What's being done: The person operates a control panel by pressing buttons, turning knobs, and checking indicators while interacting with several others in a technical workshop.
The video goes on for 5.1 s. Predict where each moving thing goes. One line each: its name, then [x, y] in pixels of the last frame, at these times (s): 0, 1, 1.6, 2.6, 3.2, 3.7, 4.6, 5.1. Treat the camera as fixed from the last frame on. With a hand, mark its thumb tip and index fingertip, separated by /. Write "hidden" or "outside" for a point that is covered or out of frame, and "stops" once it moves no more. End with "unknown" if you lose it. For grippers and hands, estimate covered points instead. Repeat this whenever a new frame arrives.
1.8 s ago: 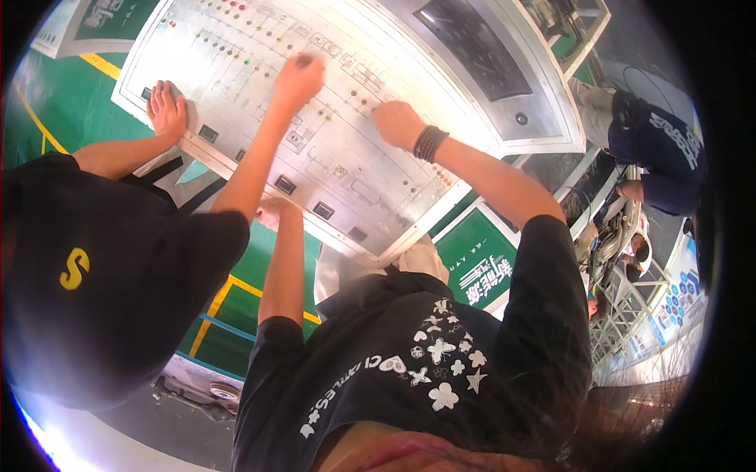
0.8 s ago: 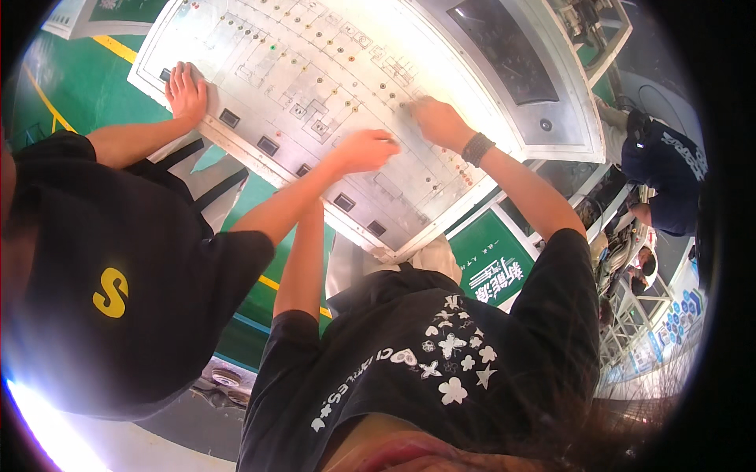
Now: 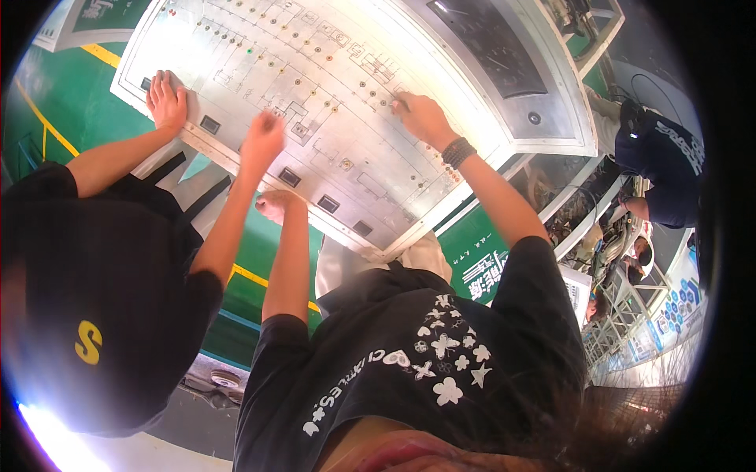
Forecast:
small dark metal tool: [400, 101] [390, 97] [385, 100] hidden [362, 92] hidden hidden hidden
left hand: [264, 176]/[270, 175] [332, 95]/[331, 90] [269, 165]/[270, 163] [258, 194]/[261, 198] [260, 197]/[262, 197] [270, 182]/[274, 184] [300, 217]/[299, 219] [330, 237]/[329, 237]
right hand: [399, 102]/[399, 105] [395, 97]/[394, 97] [388, 99]/[385, 96] [378, 120]/[376, 118] [371, 101]/[372, 103] [381, 98]/[380, 98] [456, 299]/[453, 295] [478, 308]/[478, 309]

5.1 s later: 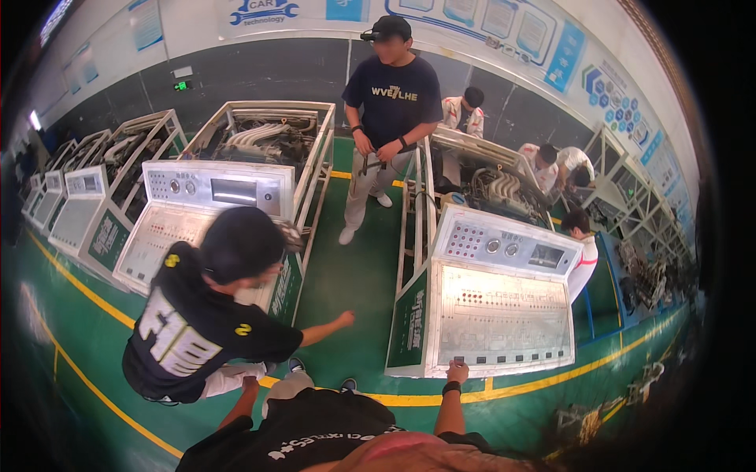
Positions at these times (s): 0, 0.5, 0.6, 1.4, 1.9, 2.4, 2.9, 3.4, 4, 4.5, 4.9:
small dark metal tool: hidden hidden hidden [417, 411] [484, 451] [496, 417] [536, 344] [528, 305] [517, 306] hidden hidden
left hand: [258, 374]/[259, 377] [271, 428]/[273, 430] [273, 431]/[276, 433] [288, 444]/[291, 445] [405, 393]/[406, 393] [465, 359]/[467, 364] [462, 347]/[464, 346] [453, 370]/[452, 367] [482, 357]/[481, 351] [467, 372]/[467, 367] [434, 381]/[434, 375]
right hand: [451, 356]/[454, 359] [452, 366]/[452, 363] [452, 369]/[452, 366] [415, 408]/[414, 409] [485, 446]/[483, 445] [494, 414]/[492, 413] [531, 341]/[530, 340] [526, 304]/[526, 303] [519, 306]/[518, 304] stops

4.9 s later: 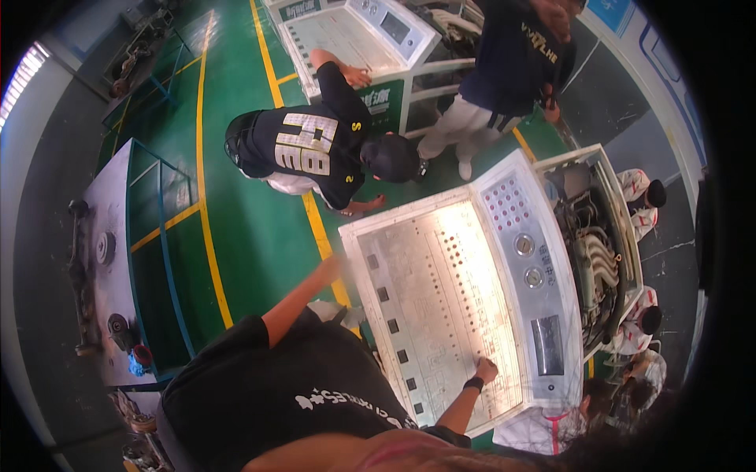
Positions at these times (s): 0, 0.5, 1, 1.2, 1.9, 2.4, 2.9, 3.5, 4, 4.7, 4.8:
small dark metal tool: hidden hidden [481, 359] [480, 365] [474, 361] [468, 351] [469, 355] [472, 356] [459, 362] [349, 451] [336, 452]
left hand: [343, 258]/[351, 258] [352, 251]/[360, 253] [357, 255]/[366, 257] [356, 253]/[366, 256] [349, 254]/[359, 255] [344, 255]/[353, 255] [348, 257]/[357, 258] [347, 254]/[355, 255] [217, 100]/[219, 94] [421, 377]/[415, 382] [415, 376]/[413, 381]
right hand: [484, 356]/[484, 357] [483, 353]/[488, 356] [482, 353]/[481, 354] [481, 354]/[479, 355] [477, 355]/[473, 355] [474, 347]/[469, 348] [477, 352]/[471, 352] [479, 353]/[472, 352] [469, 359]/[461, 359] [357, 452]/[356, 448] [342, 453]/[343, 450]

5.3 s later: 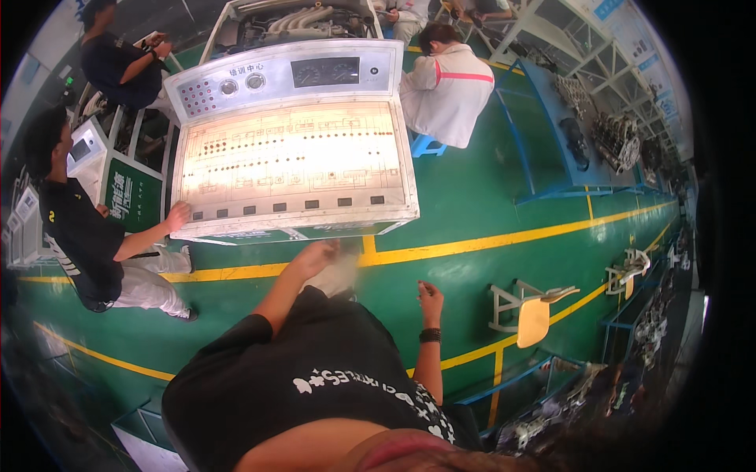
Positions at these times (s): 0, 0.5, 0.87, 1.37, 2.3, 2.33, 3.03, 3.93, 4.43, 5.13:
small dark metal tool: [425, 288] [441, 230] [437, 193] [499, 142] [447, 92] [447, 84] [372, 51] stops
left hand: [335, 245]/[340, 239] [358, 204]/[362, 199] [314, 186]/[319, 181] [386, 195]/[387, 192] [363, 273]/[365, 268] [364, 268]/[365, 263] [372, 211]/[369, 210] [381, 222]/[376, 220] [386, 200]/[383, 199] [384, 203]/[380, 201]
right hand: [422, 281]/[422, 279] [436, 225]/[435, 225] [430, 191]/[428, 189] [495, 137]/[493, 136] [443, 100]/[439, 100] [442, 90]/[438, 90] [369, 49]/[369, 49] [364, 50]/[364, 52] stops

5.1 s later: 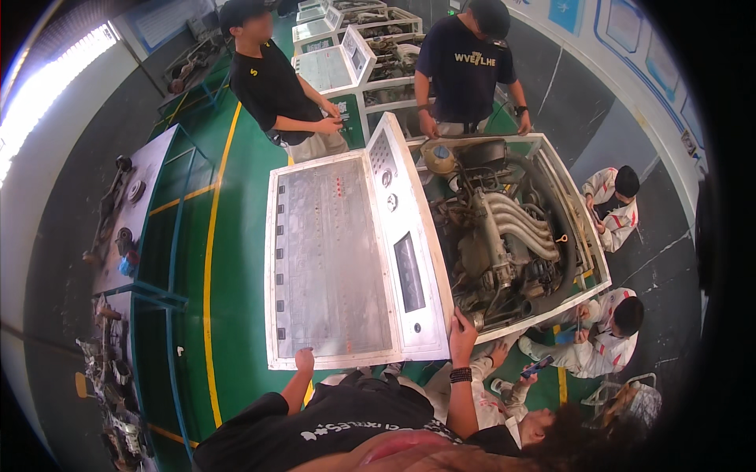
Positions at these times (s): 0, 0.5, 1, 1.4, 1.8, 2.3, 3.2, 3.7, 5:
small dark metal tool: [459, 320] [456, 316] [447, 303] [455, 309] [462, 313] hidden hidden hidden [314, 270]
left hand: [306, 347]/[313, 345] [306, 346]/[312, 344] [346, 292]/[353, 296] [451, 354]/[457, 354] [328, 359]/[335, 360] [291, 369]/[299, 367] [197, 389]/[203, 387] [178, 292]/[184, 293] [242, 172]/[246, 176]
right hand: [457, 314]/[459, 305] [455, 311]/[457, 303] [455, 306]/[457, 299] [445, 306]/[452, 298] [459, 306]/[460, 302] [494, 302]/[492, 298] [337, 338]/[341, 339] [322, 348]/[326, 350] [315, 265]/[318, 267]

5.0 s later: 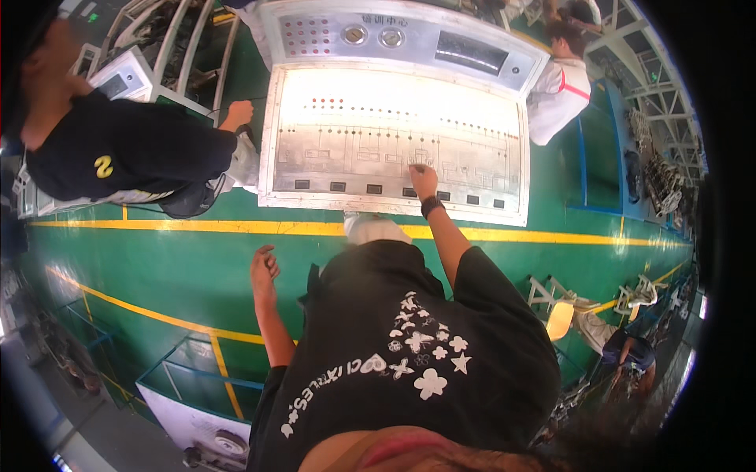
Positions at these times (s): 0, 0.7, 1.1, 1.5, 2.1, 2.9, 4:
small dark metal tool: [417, 169] [406, 119] [403, 119] [403, 120] hidden hidden hidden
left hand: [262, 251]/[270, 244] [276, 207]/[285, 206] [266, 221]/[275, 219] [273, 222]/[281, 224] [270, 229]/[280, 229] [272, 224]/[282, 225] [277, 242]/[279, 236]
right hand: [412, 166]/[413, 164] [401, 116]/[403, 116] stops

